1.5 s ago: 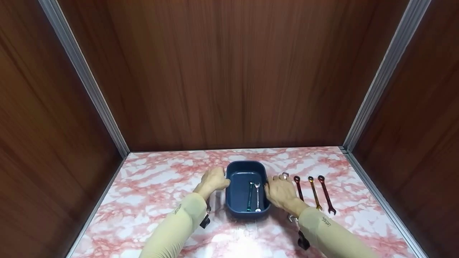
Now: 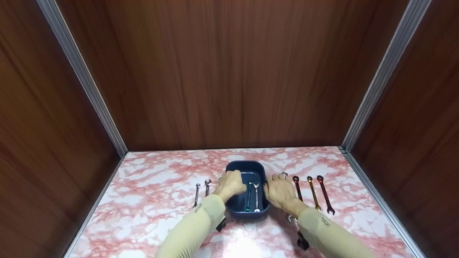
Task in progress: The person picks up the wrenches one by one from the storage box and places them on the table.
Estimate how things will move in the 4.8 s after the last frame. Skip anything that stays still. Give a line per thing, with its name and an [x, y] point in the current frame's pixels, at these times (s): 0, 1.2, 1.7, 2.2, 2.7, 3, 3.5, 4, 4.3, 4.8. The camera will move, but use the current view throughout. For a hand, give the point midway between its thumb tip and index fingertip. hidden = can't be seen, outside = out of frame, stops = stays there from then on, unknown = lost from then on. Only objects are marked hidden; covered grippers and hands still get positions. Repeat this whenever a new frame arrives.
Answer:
green combination wrench: [249, 197] [249, 197] [249, 198] [249, 198] [247, 197] [246, 195] [243, 191] [240, 187] [239, 185] [238, 183]
left hand: [244, 182] [252, 187] [253, 189] [254, 189] [251, 188] [250, 188] [247, 184] [245, 179] [245, 178] [244, 175]

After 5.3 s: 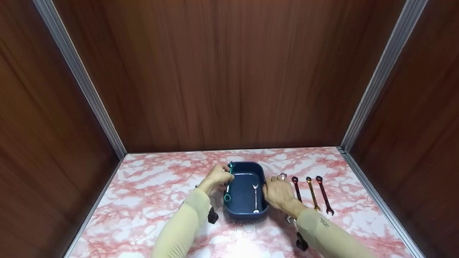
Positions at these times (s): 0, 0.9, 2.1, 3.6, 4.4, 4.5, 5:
green combination wrench: [229, 181] [216, 182] [196, 191] [186, 198] stops
left hand: [234, 175] [222, 175] [202, 182] [190, 190] [187, 192] [187, 191] [192, 187]

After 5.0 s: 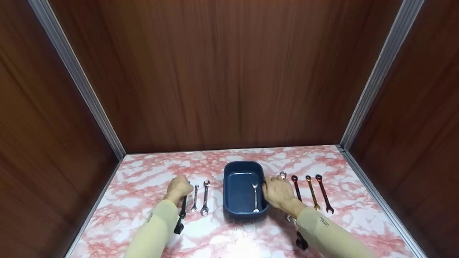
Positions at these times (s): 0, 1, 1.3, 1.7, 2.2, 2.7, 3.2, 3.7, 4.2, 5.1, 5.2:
left hand: [191, 187] [215, 180] [224, 180] [233, 180] [244, 180] [250, 183] [256, 185] [259, 187] [258, 191] stops

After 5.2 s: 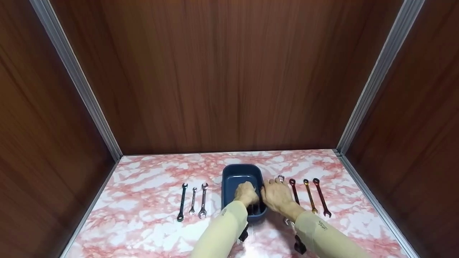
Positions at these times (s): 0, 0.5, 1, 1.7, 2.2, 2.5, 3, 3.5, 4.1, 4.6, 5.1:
silver open-end wrench: [254, 201] [246, 199] [241, 194] [236, 188] [232, 185] [225, 183] [217, 183] [207, 184] [194, 185] [186, 189] [179, 194]
left hand: [259, 194] [251, 193] [246, 187] [241, 182] [238, 178] [232, 177] [223, 177] [214, 177] [200, 179] [192, 183] [185, 188]

